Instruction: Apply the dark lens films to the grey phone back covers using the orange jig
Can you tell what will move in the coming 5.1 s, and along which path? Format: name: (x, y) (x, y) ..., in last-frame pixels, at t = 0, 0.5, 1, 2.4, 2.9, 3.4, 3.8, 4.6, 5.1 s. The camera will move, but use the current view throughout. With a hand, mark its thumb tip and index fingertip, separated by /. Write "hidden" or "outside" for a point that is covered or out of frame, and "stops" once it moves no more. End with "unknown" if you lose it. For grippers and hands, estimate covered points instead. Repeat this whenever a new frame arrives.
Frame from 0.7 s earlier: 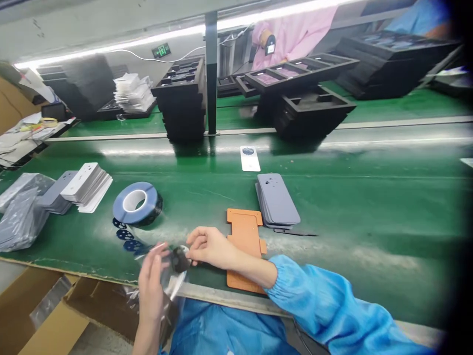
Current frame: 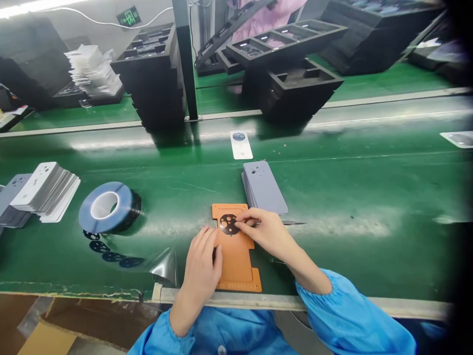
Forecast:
grey and white phone back cover: (265, 187) (265, 187) (265, 187) (265, 187) (267, 187) (236, 249) (233, 257) (232, 253) (222, 260)
left hand: (218, 248)/(221, 230) (214, 237)/(213, 235) (217, 232)/(212, 234) (212, 236)/(212, 237) (208, 258)/(210, 250) (214, 278)/(204, 247) (223, 278)/(207, 246) (221, 278)/(209, 246) (202, 271)/(200, 248)
right hand: (237, 224)/(236, 223) (235, 228)/(236, 229) (235, 228)/(238, 230) (253, 196)/(246, 192) (257, 171)/(258, 160) (230, 231)/(228, 217) (229, 239)/(219, 227) (218, 252)/(214, 230) (235, 282)/(224, 257)

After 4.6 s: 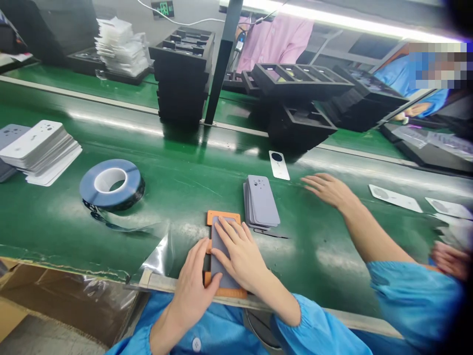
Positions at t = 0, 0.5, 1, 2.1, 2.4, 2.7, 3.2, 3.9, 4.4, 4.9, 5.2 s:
blue roll of lens films with clear backing strip: (112, 184) (112, 184) (112, 184) (114, 188) (114, 193) stops
round dark lens film: hidden hidden (197, 216) (234, 149) stops
round dark lens film: hidden hidden hidden (133, 236) (135, 252) (143, 252) (160, 254) (236, 231) (237, 228) stops
grey and white phone back cover: (225, 251) (218, 252) (202, 238) (235, 158) stops
left hand: (212, 271)/(208, 240) (202, 261)/(201, 240) (186, 251)/(177, 229) (132, 235)/(127, 220) (142, 246)/(145, 233) (143, 243)/(145, 232) (155, 241)/(155, 233) (213, 235)/(210, 234) (216, 228)/(212, 228) stops
right hand: (216, 247)/(215, 226) (233, 274)/(227, 250) (211, 256)/(207, 232) (176, 214)/(172, 207) (153, 239)/(142, 233) (160, 243)/(151, 239) (169, 252)/(169, 254) (235, 229)/(228, 220) (234, 224)/(230, 224) stops

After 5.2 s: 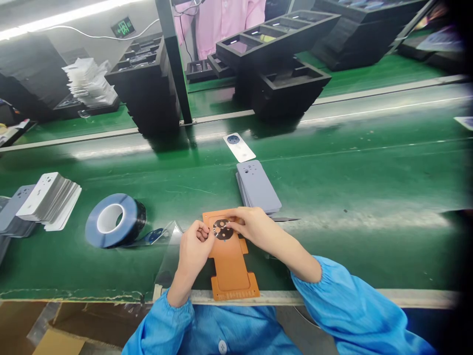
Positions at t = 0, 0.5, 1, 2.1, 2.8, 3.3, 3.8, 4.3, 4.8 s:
round dark lens film: (222, 229) (224, 229) (224, 230) (205, 241) (205, 241) hidden hidden hidden (170, 255)
grey and white phone back cover: (259, 186) (259, 186) (259, 186) (257, 188) (221, 259) (218, 260) (215, 256) (213, 264) (179, 280)
left hand: (212, 232)/(208, 235) (212, 233)/(208, 236) (212, 234)/(208, 237) (205, 270)/(209, 267) (209, 266)/(205, 241) (219, 267)/(210, 239) (216, 266)/(210, 239) (218, 268)/(210, 241) (193, 259)/(188, 238)
right hand: (229, 223)/(224, 221) (233, 224)/(227, 225) (237, 223)/(227, 225) (252, 175)/(248, 164) (224, 227)/(223, 216) (225, 231)/(215, 223) (216, 248)/(212, 230) (230, 251)/(228, 236) (220, 273)/(212, 255)

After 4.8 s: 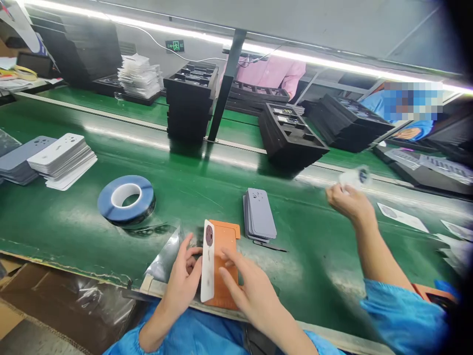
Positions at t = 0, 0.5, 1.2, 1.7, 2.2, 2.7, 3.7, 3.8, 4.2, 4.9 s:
blue roll of lens films with clear backing strip: (126, 199) (126, 199) (126, 199) (135, 183) (136, 188) stops
round dark lens film: (209, 236) (192, 225) (224, 165) (274, 166) stops
round dark lens film: hidden hidden hidden hidden (160, 245) (169, 248) (219, 245) (226, 245) (223, 239) (225, 238)
grey and white phone back cover: (208, 260) (196, 249) (223, 172) (275, 172) stops
left hand: (200, 254)/(193, 236) (192, 248)/(180, 228) (140, 224)/(123, 213) (150, 212)/(131, 194) (146, 242)/(139, 222) (159, 246)/(154, 228) (153, 264)/(147, 241) (170, 267)/(169, 247) (212, 237)/(212, 235) (214, 235)/(214, 240)
right hand: (224, 272)/(218, 256) (216, 254)/(210, 232) (228, 172)/(231, 169) (216, 190)/(221, 181) (208, 194)/(211, 188) (178, 248)/(170, 241) (224, 238)/(227, 244) (228, 241)/(228, 240) (230, 234)/(226, 230) (234, 234)/(226, 231)

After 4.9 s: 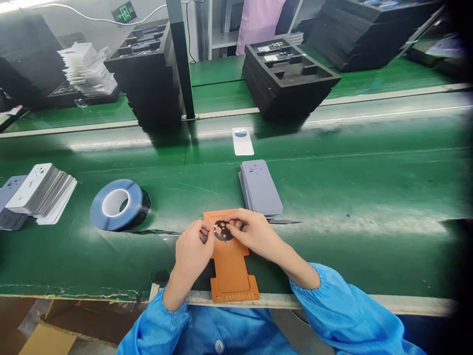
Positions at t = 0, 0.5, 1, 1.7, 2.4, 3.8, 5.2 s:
round dark lens film: (223, 230) (224, 231) (224, 229) (224, 229) (224, 229) hidden (216, 134)
grey and white phone back cover: (262, 186) (262, 186) (262, 186) (262, 187) (262, 182) (232, 250) (220, 147)
left hand: (210, 231)/(210, 236) (210, 232)/(210, 235) (210, 234)/(210, 236) (201, 246)/(202, 247) (205, 256)/(205, 243) (219, 267)/(209, 244) (156, 265)/(136, 257)
right hand: (230, 225)/(222, 223) (232, 224)/(233, 227) (240, 228)/(240, 232) (256, 173)/(256, 159) (262, 165)/(262, 156) (220, 254)/(214, 231) (215, 148)/(218, 142)

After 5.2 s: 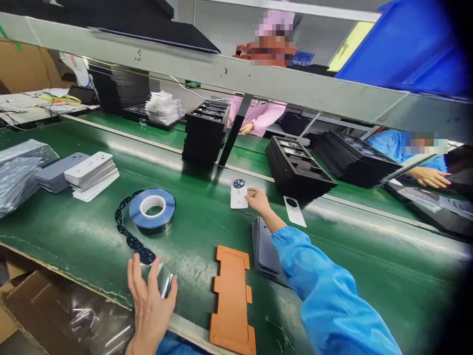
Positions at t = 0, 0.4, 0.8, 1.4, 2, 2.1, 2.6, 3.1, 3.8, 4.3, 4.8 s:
round dark lens film: (239, 183) (237, 189) (246, 192) stops
round dark lens film: hidden hidden (165, 260) (167, 268) (232, 269) stops
grey and white phone back cover: (239, 194) (239, 197) (249, 200) stops
left hand: (170, 274)/(162, 258) (148, 271)/(124, 254) (175, 279)/(173, 267) (172, 286)/(168, 264) (206, 279)/(215, 273) (215, 271)/(220, 270) (224, 263)/(222, 266) (225, 264)/(221, 265) (223, 266)/(220, 266) (223, 266)/(221, 267) (217, 267)/(220, 268)
right hand: (242, 195)/(245, 192) (239, 198)/(242, 195) (194, 243)/(188, 237) (174, 268)/(171, 264) (239, 272)/(236, 267) (242, 271)/(235, 264) (245, 269)/(236, 263) (243, 269)/(235, 263) (248, 268)/(247, 268) (273, 245)/(270, 235) (269, 239)/(269, 218)

